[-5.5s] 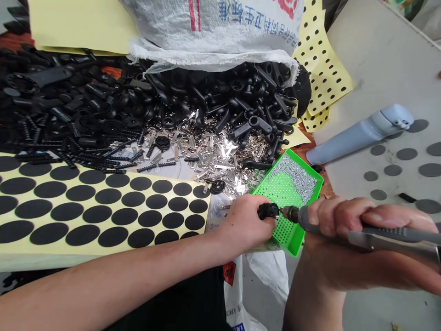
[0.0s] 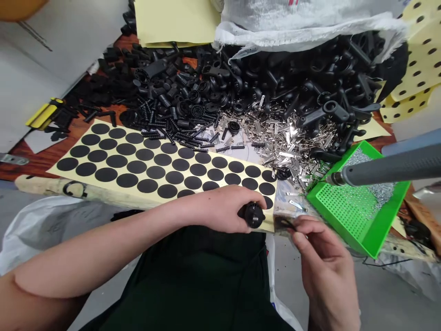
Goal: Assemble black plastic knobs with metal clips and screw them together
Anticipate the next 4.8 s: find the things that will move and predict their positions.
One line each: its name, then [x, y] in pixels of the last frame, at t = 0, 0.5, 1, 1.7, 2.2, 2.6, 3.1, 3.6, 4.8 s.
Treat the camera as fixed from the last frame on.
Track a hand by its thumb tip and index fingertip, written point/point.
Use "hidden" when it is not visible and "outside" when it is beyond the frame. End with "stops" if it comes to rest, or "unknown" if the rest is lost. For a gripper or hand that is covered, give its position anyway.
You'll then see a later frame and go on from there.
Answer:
black plastic knob assembly: [252, 215] [268, 204] [268, 203] [267, 203] [269, 203] [267, 203] [267, 202] [267, 202] [147, 242]
black ring sticker: [287, 223] [293, 208] [275, 203] [276, 203] [276, 203] [275, 202] [274, 202] [272, 201] [156, 239]
left hand: [251, 231]/[267, 214] [273, 214]/[276, 198] [273, 211]/[275, 199] [272, 213]/[275, 198] [272, 213]/[277, 201] [273, 214]/[277, 202] [272, 213]/[277, 203] [274, 214]/[277, 202] [139, 270]/[172, 235]
right hand: [292, 232]/[298, 232] [300, 212]/[316, 195] [286, 205]/[297, 191] [284, 204]/[296, 192] [284, 206]/[297, 196] stops

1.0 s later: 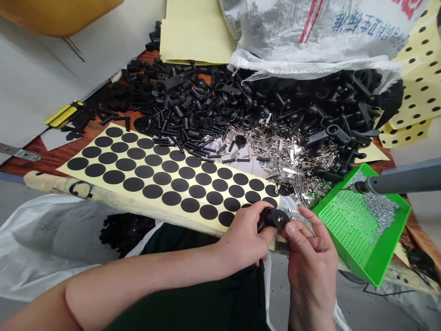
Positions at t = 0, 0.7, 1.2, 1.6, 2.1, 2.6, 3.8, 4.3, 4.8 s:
black plastic knob assembly: [271, 219] [270, 218] [272, 218] [271, 218] [271, 218] [270, 218] [150, 250] [118, 233] hidden
black ring sticker: [279, 219] [279, 219] [279, 219] [279, 218] [277, 218] [275, 217] [159, 248] hidden hidden
left hand: [276, 228]/[278, 214] [275, 229]/[278, 214] [275, 229]/[280, 217] [276, 230]/[280, 218] [275, 229]/[280, 219] [277, 231]/[280, 219] [140, 280]/[176, 245] [113, 239]/[126, 236] [133, 250]/[149, 242]

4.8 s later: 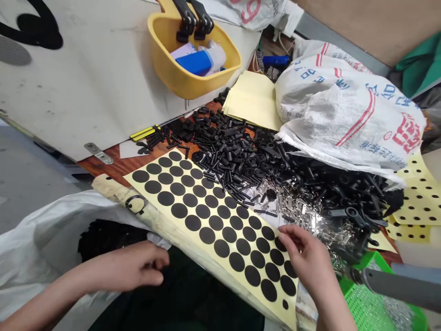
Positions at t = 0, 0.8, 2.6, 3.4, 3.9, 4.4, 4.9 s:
small black plastic insert: hidden [268, 203] [272, 235] [310, 260] [280, 261] stops
left hand: [160, 284]/[173, 278] [239, 280]/[242, 280] [197, 138]/[193, 131] [282, 247]/[278, 249] [282, 255]/[278, 257] [280, 256]/[277, 256] [276, 260]/[275, 256]
right hand: [277, 233]/[276, 232] [269, 204]/[264, 205] [279, 237]/[275, 228] [312, 268]/[319, 262] [284, 267]/[280, 265] [282, 268]/[277, 262] [283, 265]/[279, 269]

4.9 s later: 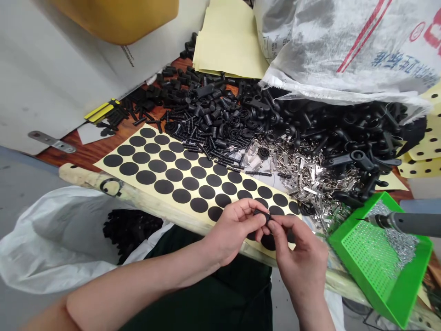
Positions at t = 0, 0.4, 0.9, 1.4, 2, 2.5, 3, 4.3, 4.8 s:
right hand: [275, 221]/[271, 225] [274, 221]/[267, 225] [280, 226]/[269, 228] [270, 221]/[271, 220] [269, 221]/[268, 228] [268, 219]/[268, 222] [276, 219]/[272, 216] [268, 216]/[266, 213] [274, 220]/[270, 215]

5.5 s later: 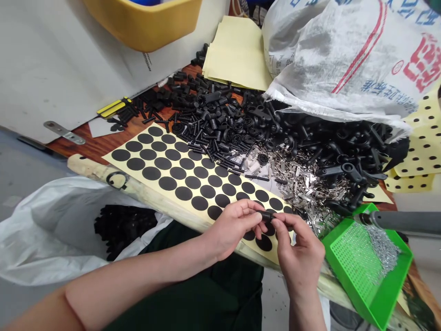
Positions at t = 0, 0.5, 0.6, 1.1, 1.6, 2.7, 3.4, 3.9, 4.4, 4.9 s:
small black plastic insert: [271, 216] [278, 222] [279, 218] hidden hidden hidden hidden hidden hidden hidden
black plastic sleeve: [264, 216] [269, 221] [270, 217] [242, 206] [242, 206] hidden [244, 204] stops
round black plastic cap: hidden hidden hidden hidden hidden [288, 218] [287, 224] [285, 226] stops
flat metal clip: hidden hidden hidden hidden [313, 196] [305, 214] [303, 229] [298, 237] [296, 238] [291, 236]
left hand: [266, 216]/[265, 213] [270, 224]/[269, 219] [268, 220]/[269, 216] [240, 204]/[247, 207] [245, 198]/[248, 198] [289, 225]/[293, 209] [291, 231]/[294, 213] [287, 234]/[286, 217] [290, 238]/[289, 220] [289, 238]/[288, 221]
right hand: [277, 220]/[273, 220] [284, 223]/[282, 221] [292, 220]/[290, 217] [288, 197]/[285, 200] [321, 186]/[317, 190] [308, 217]/[311, 209] [308, 239]/[310, 229] [304, 245]/[310, 237] [303, 249]/[302, 244] [293, 243]/[295, 238]

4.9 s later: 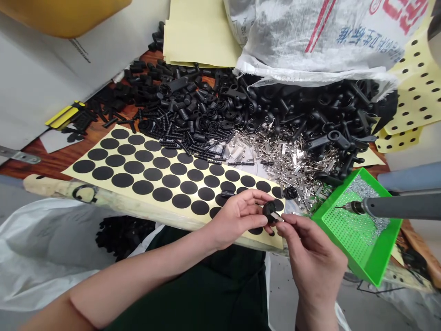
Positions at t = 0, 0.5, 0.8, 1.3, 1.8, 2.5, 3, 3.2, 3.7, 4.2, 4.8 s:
right hand: [280, 223]/[282, 218] [280, 223]/[283, 214] [281, 223]/[280, 213] [286, 220]/[276, 216] [281, 221]/[286, 210] [280, 219]/[285, 210] [281, 217]/[276, 214] [276, 217]/[281, 206] [280, 216]/[278, 206] [276, 215]/[278, 212] [271, 210]/[269, 216]

